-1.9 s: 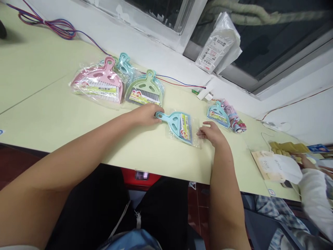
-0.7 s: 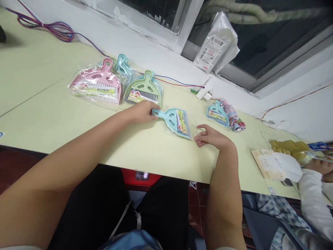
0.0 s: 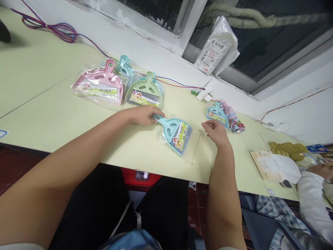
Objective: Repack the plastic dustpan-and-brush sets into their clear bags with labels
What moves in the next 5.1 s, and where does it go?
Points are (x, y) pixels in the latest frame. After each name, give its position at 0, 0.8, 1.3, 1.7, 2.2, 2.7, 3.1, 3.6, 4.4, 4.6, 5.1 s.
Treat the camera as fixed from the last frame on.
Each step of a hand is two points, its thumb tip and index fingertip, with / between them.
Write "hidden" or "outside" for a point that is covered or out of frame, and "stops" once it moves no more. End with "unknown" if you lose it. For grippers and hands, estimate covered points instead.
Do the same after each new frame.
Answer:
bagged blue dustpan-and-brush set: (176, 134) (179, 136) (221, 123) (217, 119) (215, 119) (218, 118) stops
green dustpan: (146, 92) (146, 92) (146, 92) (146, 92) (146, 92) (149, 93) (151, 95) (161, 120) (167, 128) (169, 125) (170, 121)
green brush with grey bristles: (147, 90) (147, 90) (147, 90) (147, 90) (147, 90) (149, 92) (151, 94) (161, 119) (167, 128) (169, 125) (170, 121)
clear plastic bag: (145, 94) (145, 94) (145, 94) (145, 94) (145, 94) (150, 96) (152, 98) (163, 122) (170, 131) (169, 127) (169, 123)
yellow-green paper label: (144, 99) (144, 99) (144, 99) (144, 99) (144, 99) (151, 104) (152, 105) (165, 126) (174, 131) (177, 128) (176, 124)
left hand: (157, 123)/(165, 121) (156, 109)/(162, 107) (157, 110)/(162, 110) (157, 112)/(162, 112) (158, 111)/(162, 111) (142, 94)/(143, 84) (144, 95)/(145, 87) (150, 96)/(152, 90) (157, 110)/(150, 116) (156, 105)/(148, 112) (160, 103)/(150, 110)
right hand: (202, 124)/(205, 125) (174, 116)/(179, 118) (220, 107)/(225, 110) (218, 106)/(223, 109) (219, 104)/(226, 106) (162, 106)/(164, 106) (161, 108)/(161, 109) (180, 122)/(180, 123) (188, 119)/(188, 122) (184, 119)/(185, 125) (182, 120)/(183, 121)

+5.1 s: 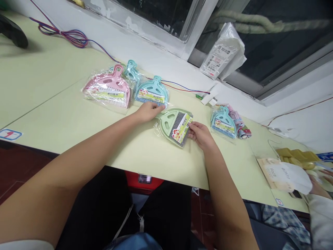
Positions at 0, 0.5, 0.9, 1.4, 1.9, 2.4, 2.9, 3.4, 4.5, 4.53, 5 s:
green dustpan: (175, 125) (175, 126) (175, 125) (174, 122) (166, 108) (172, 117) (175, 122) (174, 124) (201, 117) stops
green brush with grey bristles: (175, 124) (175, 124) (175, 123) (174, 121) (167, 108) (173, 117) (176, 122) (175, 124) (201, 117) stops
clear plastic bag: (174, 126) (174, 126) (173, 125) (171, 124) (169, 111) (171, 118) (172, 123) (169, 125) (162, 126) (162, 126) (172, 137)
yellow-green paper label: (182, 128) (180, 127) (180, 127) (182, 128) (196, 120) (199, 118) (199, 118) (199, 118) hidden hidden hidden
left hand: (165, 107)/(156, 114) (167, 113)/(162, 115) (167, 110)/(162, 111) (165, 105)/(159, 106) (153, 93)/(148, 95) (161, 100)/(155, 101) (165, 102)/(161, 108) (163, 109)/(161, 111) (158, 104)/(159, 92) (160, 106)/(162, 94) (173, 135)/(173, 120)
right hand: (187, 124)/(188, 125) (189, 124)/(188, 124) (185, 124)/(187, 124) (187, 124)/(187, 124) (203, 123)/(206, 122) (191, 120)/(190, 121) (185, 122)/(187, 124) (185, 124)/(187, 125) (211, 122)/(213, 121) (211, 122)/(213, 121) (209, 121)/(210, 120)

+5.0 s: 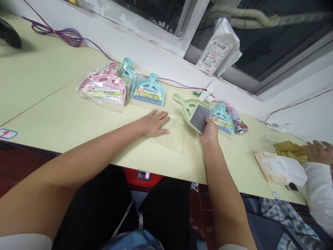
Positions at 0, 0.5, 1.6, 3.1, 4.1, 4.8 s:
green dustpan: (196, 114) (195, 114) (192, 115) (192, 114) (191, 115) (186, 115)
green brush with grey bristles: (196, 115) (195, 115) (193, 116) (193, 115) (192, 115) (186, 116)
clear plastic bag: (169, 133) hidden (164, 132) (161, 130) stops
right hand: (205, 117)/(206, 117) (205, 118)/(205, 117) (203, 117)/(204, 116) (203, 117)/(203, 117) (203, 117)/(202, 117) (197, 115)/(198, 118)

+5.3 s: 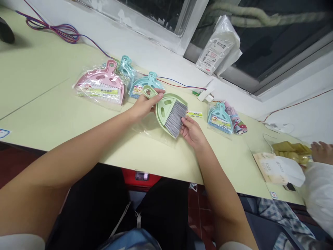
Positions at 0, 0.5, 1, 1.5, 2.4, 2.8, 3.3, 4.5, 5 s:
green dustpan: (171, 115) (167, 124) (161, 130) (163, 133) (163, 115) (161, 109) (157, 111) (160, 127) (160, 127)
green brush with grey bristles: (172, 115) (167, 123) (166, 132) (169, 135) (190, 124) (201, 121) (195, 132) stops
right hand: (181, 118)/(183, 119) (178, 120)/(172, 115) (160, 120)/(160, 124) (164, 120)/(165, 125) (190, 112)/(189, 115) (206, 111)/(204, 112) (195, 125)/(194, 127) (211, 112)/(211, 110) (214, 118)/(217, 117)

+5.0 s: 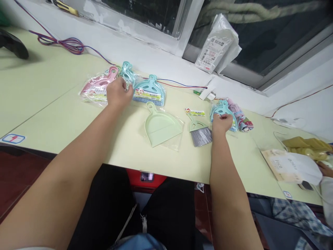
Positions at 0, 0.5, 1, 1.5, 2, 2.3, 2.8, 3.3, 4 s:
green brush with grey bristles: (199, 131) (199, 131) (197, 132) (197, 129) (197, 129) (197, 129) (197, 132) (197, 133) (177, 131)
left hand: (135, 86)/(124, 89) (134, 97)/(131, 99) (140, 99)/(134, 101) (147, 102)/(139, 104) (147, 102)/(139, 103) (151, 100)/(150, 102) (150, 104)/(150, 103) (150, 104)/(150, 104) (153, 105)/(151, 110)
right hand: (216, 116)/(220, 115) (213, 117)/(210, 120) (195, 125)/(197, 125) (123, 235)/(142, 220) unknown

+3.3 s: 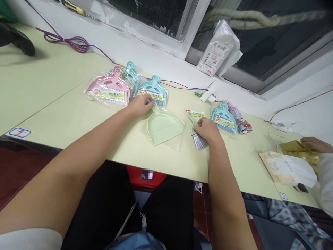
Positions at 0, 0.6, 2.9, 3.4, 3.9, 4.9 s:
green dustpan: (164, 126) (164, 128) (175, 132) (175, 132) (173, 132) (174, 129)
green brush with grey bristles: (198, 134) (179, 131) (173, 130) (174, 130) (172, 131) (173, 127)
left hand: (153, 104)/(153, 104) (156, 104)/(154, 110) (169, 115)/(166, 112) (169, 115)/(166, 113) (168, 113)/(166, 113) (165, 109)/(165, 105)
right hand: (198, 126)/(198, 124) (179, 121)/(178, 117) unknown

